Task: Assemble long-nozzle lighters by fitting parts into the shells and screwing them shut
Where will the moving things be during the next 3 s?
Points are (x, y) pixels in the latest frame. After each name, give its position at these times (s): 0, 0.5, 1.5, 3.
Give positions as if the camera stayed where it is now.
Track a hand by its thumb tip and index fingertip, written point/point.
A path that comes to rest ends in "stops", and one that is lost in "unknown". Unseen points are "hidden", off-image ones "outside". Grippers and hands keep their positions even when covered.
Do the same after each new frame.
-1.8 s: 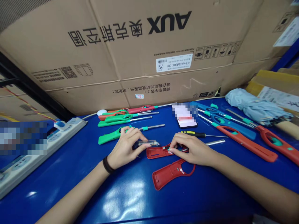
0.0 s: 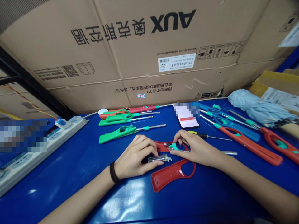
open red lighter body with metal nozzle: (178, 148) (174, 149) (172, 150) (168, 151)
teal plastic lighter trigger: (174, 147) (169, 148) (168, 147) (188, 149)
left hand: (161, 162)/(157, 157) (156, 152)/(161, 150) (156, 152)/(160, 152) (156, 153)/(159, 153)
right hand: (172, 152)/(176, 145) (173, 152)/(174, 147) (174, 147)/(179, 147) (170, 154)/(172, 156)

